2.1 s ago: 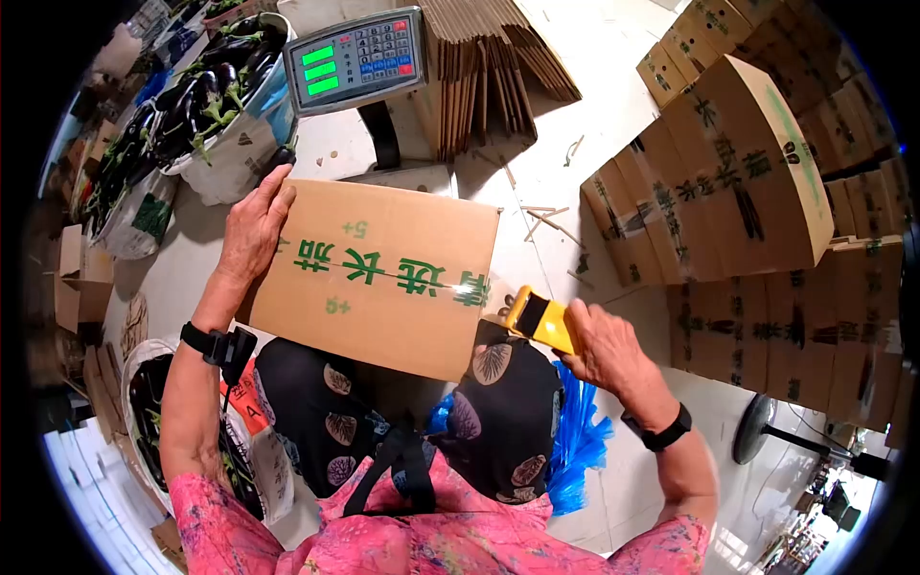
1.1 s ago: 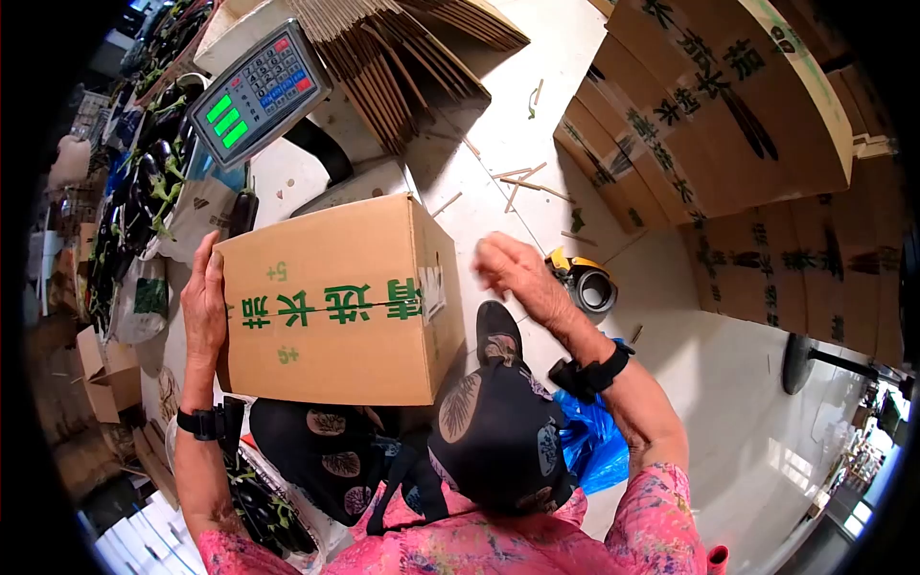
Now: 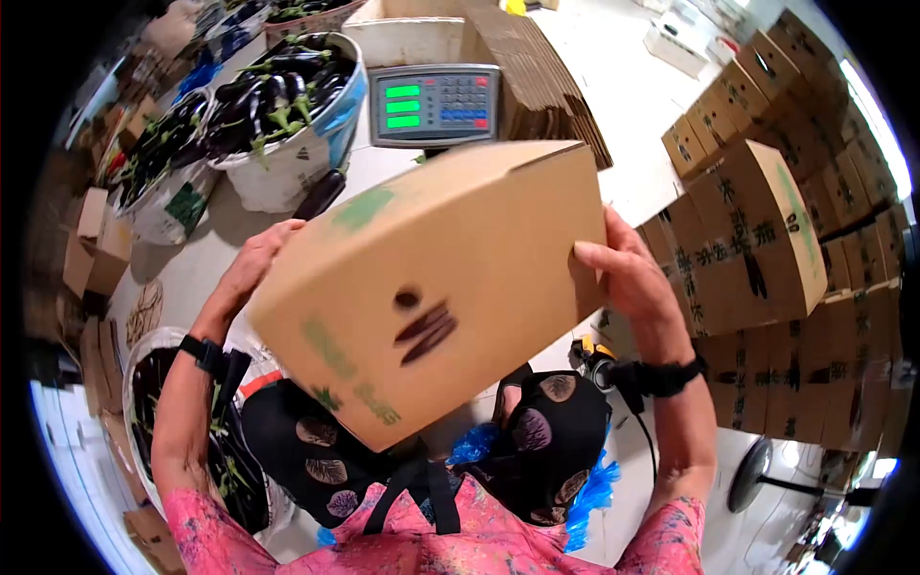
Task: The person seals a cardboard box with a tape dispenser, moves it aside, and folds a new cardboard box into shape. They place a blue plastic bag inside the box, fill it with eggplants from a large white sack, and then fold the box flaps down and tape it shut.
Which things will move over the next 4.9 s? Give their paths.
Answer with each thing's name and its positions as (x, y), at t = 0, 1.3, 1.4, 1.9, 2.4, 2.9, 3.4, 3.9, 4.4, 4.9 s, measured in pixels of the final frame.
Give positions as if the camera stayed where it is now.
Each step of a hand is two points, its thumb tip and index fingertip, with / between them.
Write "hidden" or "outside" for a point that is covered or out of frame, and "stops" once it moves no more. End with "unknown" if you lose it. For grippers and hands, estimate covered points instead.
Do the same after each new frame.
cardboard box with green print: (431, 287) (423, 316) (432, 320) (435, 327) (454, 306) stops
blue plastic bag: (605, 463) (605, 463) (605, 463) (605, 463) (605, 463) (581, 477) (602, 477) (651, 492) (723, 511) (538, 337)
left hand: (290, 237)/(304, 225) (336, 283)/(354, 275) (345, 290)/(348, 281) (351, 296)/(364, 302) (291, 330)/(294, 326) (309, 346)/(316, 334) (275, 263)/(282, 246) (574, 511)/(594, 489) (577, 454)/(586, 442) (439, 218)/(446, 209)
right hand: (580, 246)/(563, 206) (530, 282)/(520, 290) (530, 286)/(511, 299) (504, 302)/(511, 300) (646, 435)/(646, 431) (574, 496)/(575, 499) (596, 490)/(598, 493) (669, 472)/(664, 472) (782, 422)/(775, 405) (724, 325)/(728, 306)

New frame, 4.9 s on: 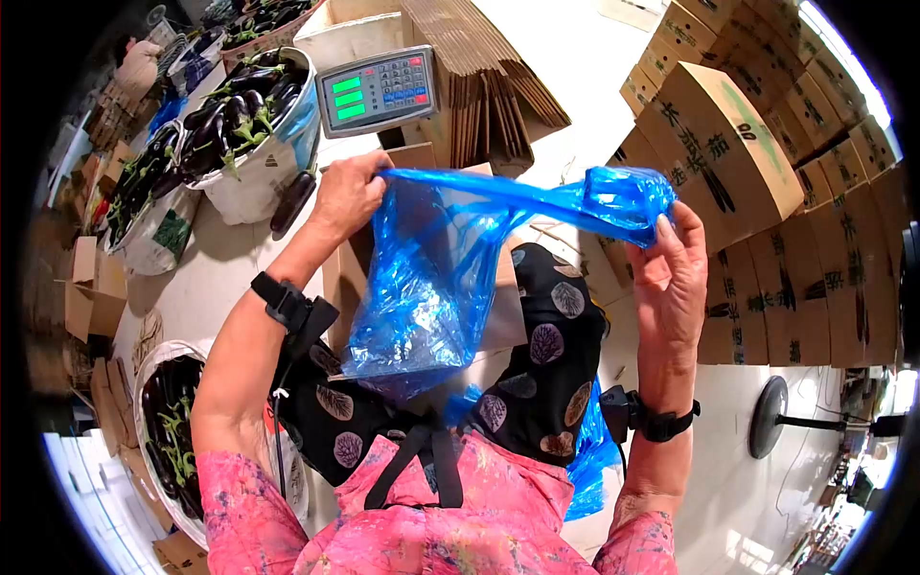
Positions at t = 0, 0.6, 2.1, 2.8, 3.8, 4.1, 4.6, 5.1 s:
blue plastic bag: (460, 252) (379, 300) (400, 271) (405, 272) (411, 237) (421, 254) (418, 244) (392, 221)
left hand: (381, 181)/(388, 173) (362, 268)/(381, 268) (394, 162)/(412, 153) (402, 202)/(402, 207) (293, 161)/(295, 175) (311, 161)/(311, 174) (320, 276)/(322, 277) (340, 289)/(355, 264)
right hand: (667, 220)/(670, 204) (403, 264)/(398, 237) (403, 248)/(404, 251) (437, 193)/(425, 188) (550, 144)/(542, 155) (517, 144)/(515, 157) (552, 233)/(556, 232) (492, 262)/(483, 246)

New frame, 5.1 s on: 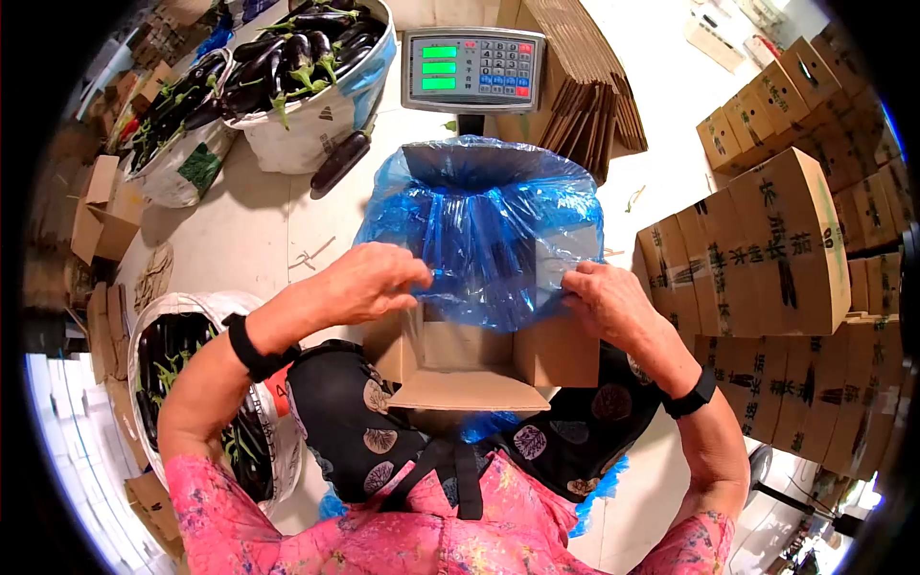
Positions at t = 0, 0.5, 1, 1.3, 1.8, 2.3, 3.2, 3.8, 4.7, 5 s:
cardboard box with green print: (477, 287) (477, 287) (477, 287) (477, 287) (460, 278) (459, 282) (427, 280) stops
blue plastic bag: (482, 237) (470, 308) (465, 284) (460, 304) (452, 281) (441, 290) (487, 259) (499, 262) (493, 261) (474, 280)
large white sack of eggplants: (208, 395) (208, 395) (208, 395) (208, 395) (208, 395) (208, 395) (208, 395) (200, 406) (214, 364) (215, 361)
left hand: (405, 302)/(429, 278) (343, 428)/(338, 422) (382, 427)/(394, 412) (343, 438)/(360, 419) (366, 305)/(370, 297) (369, 333)/(374, 335) (295, 402)/(285, 387) (277, 444)/(270, 448) (268, 289)/(267, 292) (273, 294)/(272, 294)
right hand: (573, 304)/(568, 285) (621, 415)/(620, 405) (550, 390)/(545, 382) (581, 423)/(580, 415) (563, 314)/(584, 293) (530, 346)/(556, 319) (502, 288)/(494, 301) (493, 308)/(490, 317) (472, 338)/(471, 325) (446, 347)/(445, 339)

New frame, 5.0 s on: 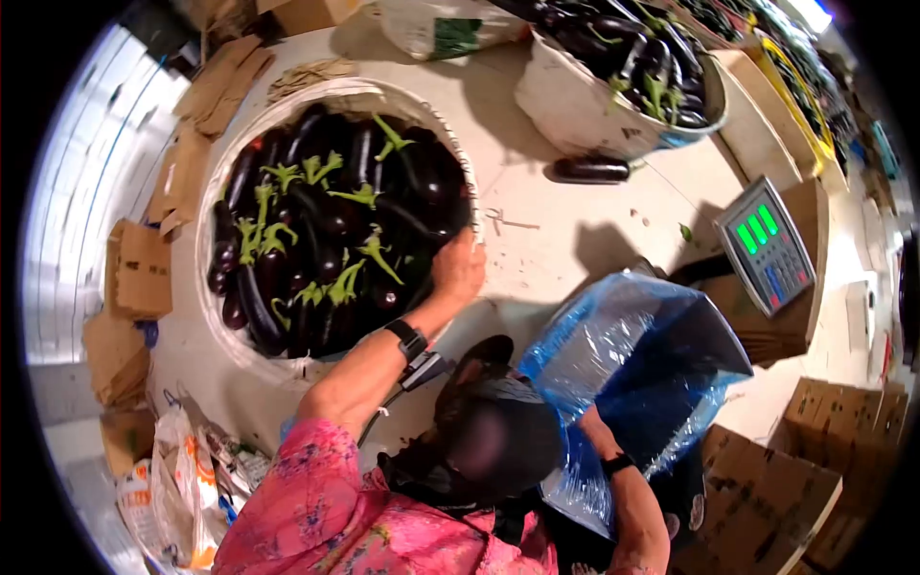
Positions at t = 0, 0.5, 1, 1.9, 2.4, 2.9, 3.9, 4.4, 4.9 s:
long purple eggplant: (257, 306) (257, 306) (261, 310) (591, 301) (672, 479) hidden hidden hidden hidden
thick purple eggplant: (224, 237) (224, 237) (224, 237) (224, 237) (224, 237) (224, 237) (307, 248) (517, 294) (673, 434)
left hand: (479, 245)/(474, 242) (374, 264)/(375, 261) (268, 295)/(235, 274) (604, 210)/(639, 231) (582, 285)/(586, 283) (347, 281)/(354, 267) (275, 237)/(324, 228) (484, 242)/(558, 270) (515, 283)/(526, 289)
right hand: (565, 412)/(564, 401) (594, 415)/(595, 398) (587, 406)/(586, 398) (659, 362)/(665, 281) (673, 464)/(682, 436) (596, 385)/(606, 376) (609, 394)/(608, 391) (648, 367)/(647, 295) (688, 407)/(693, 377)

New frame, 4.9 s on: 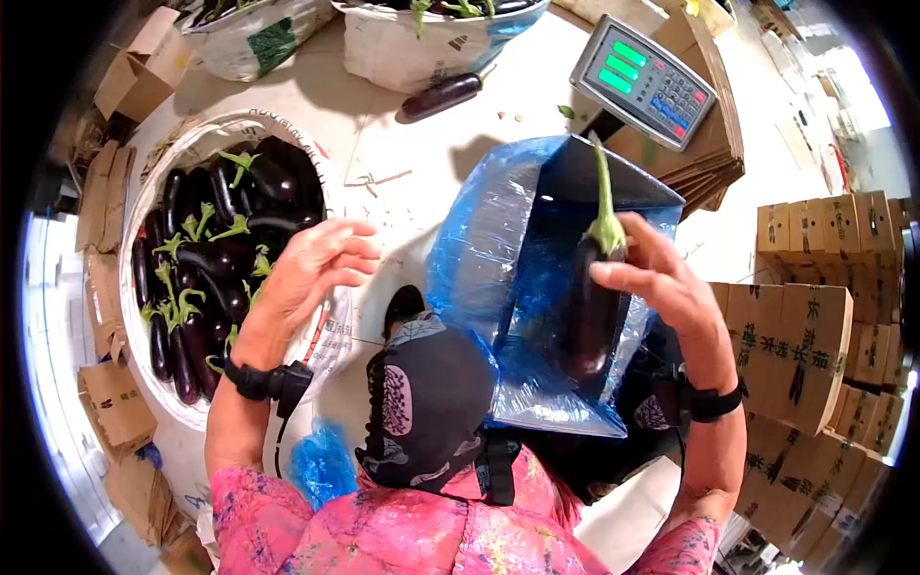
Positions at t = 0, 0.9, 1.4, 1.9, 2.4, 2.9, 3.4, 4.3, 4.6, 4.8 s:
thick purple eggplant: (594, 305) hidden hidden hidden hidden (548, 329) hidden hidden hidden hidden
purple eggplant with curved stem: (160, 348) (153, 343) (170, 354) (249, 296) (547, 280) (574, 329) (563, 327) hidden hidden hidden
glossy purple eggplant: (210, 259) (210, 259) (210, 259) (210, 259) (210, 259) (210, 259) (210, 259) (210, 253) (209, 251) (228, 262)
left hand: (347, 228)/(370, 229) (153, 335)/(141, 328) (154, 348)/(170, 344) (213, 295)/(254, 274) (541, 308)/(540, 252) (438, 286)/(447, 274) (389, 316)/(399, 306) (228, 246)/(188, 251) (206, 262)/(204, 243) (197, 295)/(218, 255)
right hand: (593, 267)/(592, 233) (555, 309)/(543, 289) (554, 293)/(556, 286) (542, 295)/(543, 281) (574, 234)/(571, 224) (553, 297)/(561, 289) (562, 331)/(561, 289) (541, 342)/(542, 310) (555, 336)/(550, 305) (544, 315)/(533, 286)

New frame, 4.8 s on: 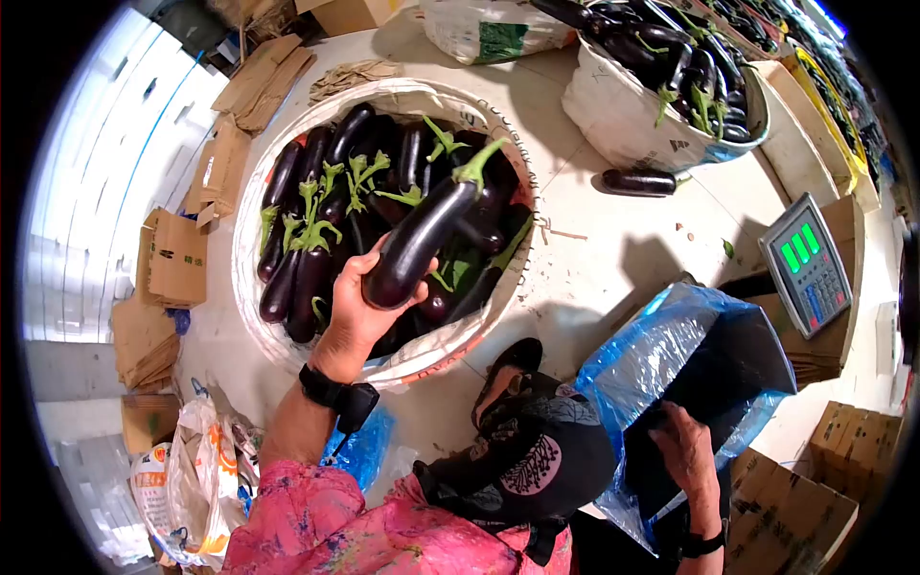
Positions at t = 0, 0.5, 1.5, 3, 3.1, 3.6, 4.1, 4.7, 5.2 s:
glossy purple eggplant: (420, 241) (646, 381) hidden (650, 428) (650, 428) (650, 428) hidden hidden hidden
slender purple eggplant: (477, 231) (477, 231) (477, 231) (588, 194) (663, 208) (752, 388) (669, 392) hidden hidden
left hand: (370, 254)/(408, 226) (586, 269)/(658, 344) (534, 348)/(547, 338) (569, 188)/(605, 169) (648, 231)/(669, 200) (736, 371)/(749, 331) (604, 318)/(612, 309) (461, 291)/(469, 272) (413, 216)/(417, 199)
right hand: (658, 436)/(664, 409) (644, 433)/(679, 365) (636, 375)/(647, 359) (701, 391)/(693, 373) (720, 386)/(717, 356) (741, 431)/(761, 386) (668, 387)/(677, 397) (653, 398)/(676, 382) (658, 417)/(669, 407)

